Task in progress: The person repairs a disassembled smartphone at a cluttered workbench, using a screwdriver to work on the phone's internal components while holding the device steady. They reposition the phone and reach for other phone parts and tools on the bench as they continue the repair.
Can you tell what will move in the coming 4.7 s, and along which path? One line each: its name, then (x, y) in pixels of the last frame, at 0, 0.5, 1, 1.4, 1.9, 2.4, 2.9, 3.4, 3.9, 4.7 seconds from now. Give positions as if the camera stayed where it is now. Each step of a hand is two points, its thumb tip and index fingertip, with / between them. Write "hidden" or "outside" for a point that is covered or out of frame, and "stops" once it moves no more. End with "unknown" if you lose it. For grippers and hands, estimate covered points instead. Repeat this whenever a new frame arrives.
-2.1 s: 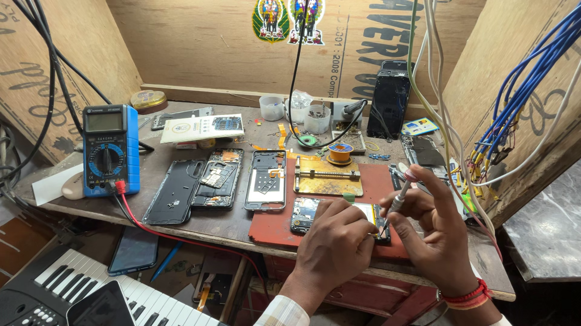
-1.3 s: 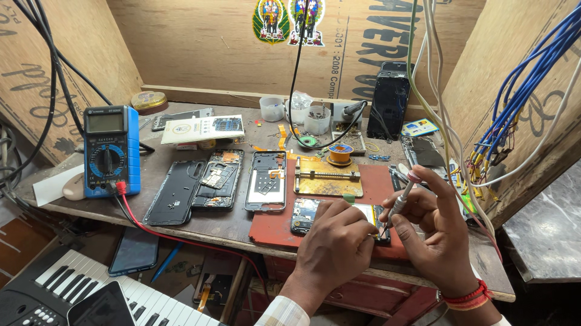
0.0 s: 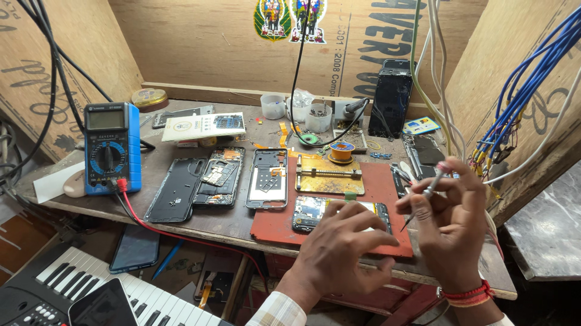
silver precision screwdriver with pink cap: (427, 193) (440, 201) (443, 194) (439, 192) (438, 182) hidden hidden hidden hidden hidden
left hand: (391, 266)/(394, 250) outside (340, 307)/(338, 303) (310, 310)/(320, 290) outside/(294, 314) outside outside unknown
right hand: (416, 194)/(446, 157) (421, 200)/(488, 147) (414, 196)/(508, 124) (398, 197)/(513, 95) (387, 187)/(546, 29) unknown

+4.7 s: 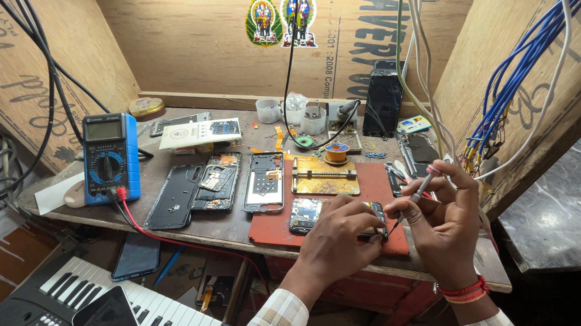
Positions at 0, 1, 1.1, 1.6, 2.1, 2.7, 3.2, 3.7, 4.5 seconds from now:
silver precision screwdriver with pink cap: (415, 197) (417, 196) (417, 196) (418, 195) (417, 195) (412, 187) (410, 188) (408, 182) (408, 178)
left hand: (377, 240)/(380, 229) (381, 238)/(383, 232) (383, 237)/(384, 231) (382, 237)/(384, 230) (381, 238)/(382, 231) (376, 235)/(377, 227) (377, 235)/(378, 227) (373, 223)/(382, 215) (366, 217)/(381, 194)
right hand: (401, 203)/(435, 165) (403, 204)/(437, 166) (404, 203)/(438, 165) (404, 202)/(440, 162) (404, 200)/(439, 160) (398, 194)/(433, 151) (394, 196)/(430, 149) (397, 198)/(426, 141) (400, 199)/(425, 138)

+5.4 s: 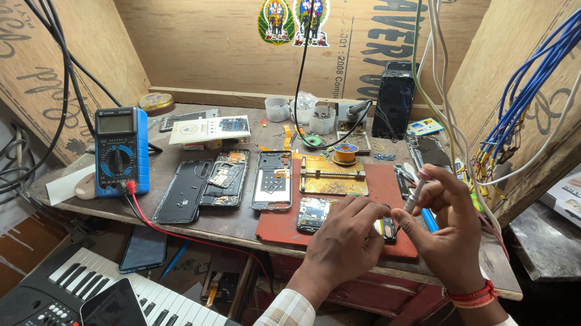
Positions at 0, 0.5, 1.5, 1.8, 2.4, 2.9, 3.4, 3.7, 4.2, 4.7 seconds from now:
silver precision screwdriver with pink cap: (411, 201) (414, 195) (416, 188) (417, 182) (418, 182) (419, 179) (420, 177) (419, 176) (448, 157) (448, 93)
left hand: (373, 234)/(385, 215) (374, 228)/(389, 210) (376, 222)/(391, 202) (375, 220)/(391, 197) (375, 218)/(392, 197) (378, 217)/(391, 193) (377, 215)/(393, 191) (379, 214)/(393, 191) (358, 194)/(373, 136) (348, 181)/(359, 112)
right hand: (395, 215)/(426, 167) (403, 210)/(432, 160) (398, 208)/(432, 149) (403, 203)/(435, 143) (405, 201)/(436, 143) (400, 199)/(436, 135) (402, 196)/(435, 133) (400, 198)/(430, 135) (428, 169)/(491, 105) (427, 106)/(495, 30)

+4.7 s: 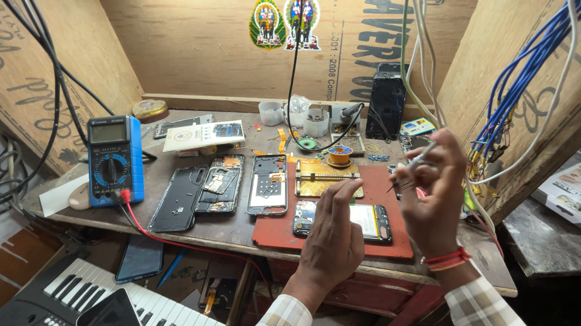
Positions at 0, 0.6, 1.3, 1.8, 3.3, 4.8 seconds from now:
silver precision screwdriver with pink cap: (413, 165) (405, 173) (397, 169) (397, 167) (398, 157) (396, 146)
left hand: (349, 223)/(355, 180) (325, 229)/(323, 225) (152, 204)/(151, 201) (162, 203)/(163, 204) (366, 235)/(358, 229) (364, 231)/(364, 223)
right hand: (401, 170)/(438, 130) (393, 180)/(423, 146) (383, 175)/(412, 139) (384, 173)/(413, 136) (384, 164)/(421, 118) (380, 155)/(421, 100)

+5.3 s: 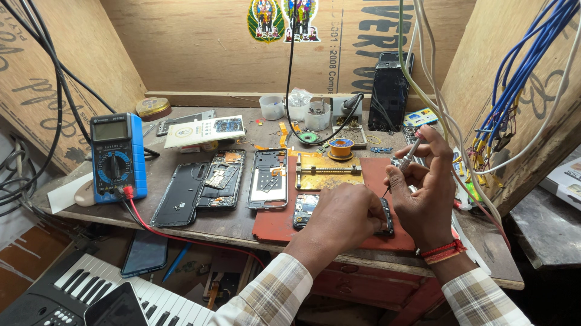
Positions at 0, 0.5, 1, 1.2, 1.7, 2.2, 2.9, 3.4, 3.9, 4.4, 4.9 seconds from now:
silver precision screwdriver with pink cap: (405, 162) (405, 163) (405, 162) (406, 162) (405, 162) (384, 179) (363, 179) (307, 170) (311, 168) stops
left hand: (379, 225)/(379, 221) (381, 227)/(378, 221) (383, 228)/(376, 222) (384, 229)/(377, 221) (383, 220)/(376, 217) (379, 206)/(366, 190) (364, 203)/(354, 205) (311, 182)/(314, 188) (314, 183)/(316, 188) stops
right hand: (391, 167)/(424, 128) (393, 167)/(424, 128) (392, 167)/(424, 128) (392, 168)/(424, 129) (391, 168)/(423, 128) (376, 188)/(395, 146) (395, 191)/(395, 184) (384, 251)/(382, 250) (394, 226)/(394, 217) (388, 228)/(385, 222) (385, 232)/(384, 224)

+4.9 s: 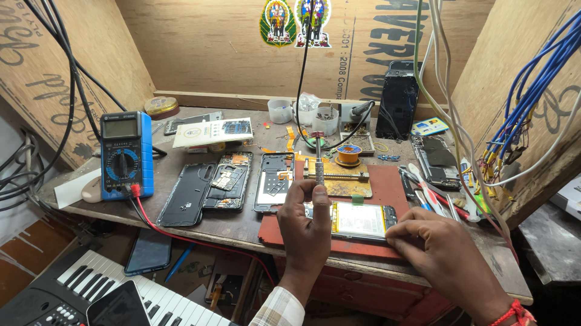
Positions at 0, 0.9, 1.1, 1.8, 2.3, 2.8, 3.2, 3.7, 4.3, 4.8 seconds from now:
silver precision screwdriver with pink cap: (320, 170) (320, 171) (320, 171) (321, 171) (321, 171) (321, 171) (321, 171) (322, 172) (346, 183) (385, 199)
left hand: (321, 187)/(324, 193) (322, 188)/(324, 193) (321, 189)/(324, 194) (322, 189)/(323, 193) (323, 190)/(324, 193) (324, 189)/(324, 193) (323, 190)/(324, 194) (323, 190)/(325, 194) (346, 198)/(343, 197) (379, 221)/(370, 215)
right hand: (390, 241)/(390, 233) (394, 245)/(392, 233) (399, 248)/(393, 237) (395, 251)/(392, 239) (397, 255)/(391, 240) (396, 250)/(392, 237) (396, 248)/(393, 236) (398, 251)/(392, 237) (408, 236)/(405, 222) (387, 206)/(414, 156)

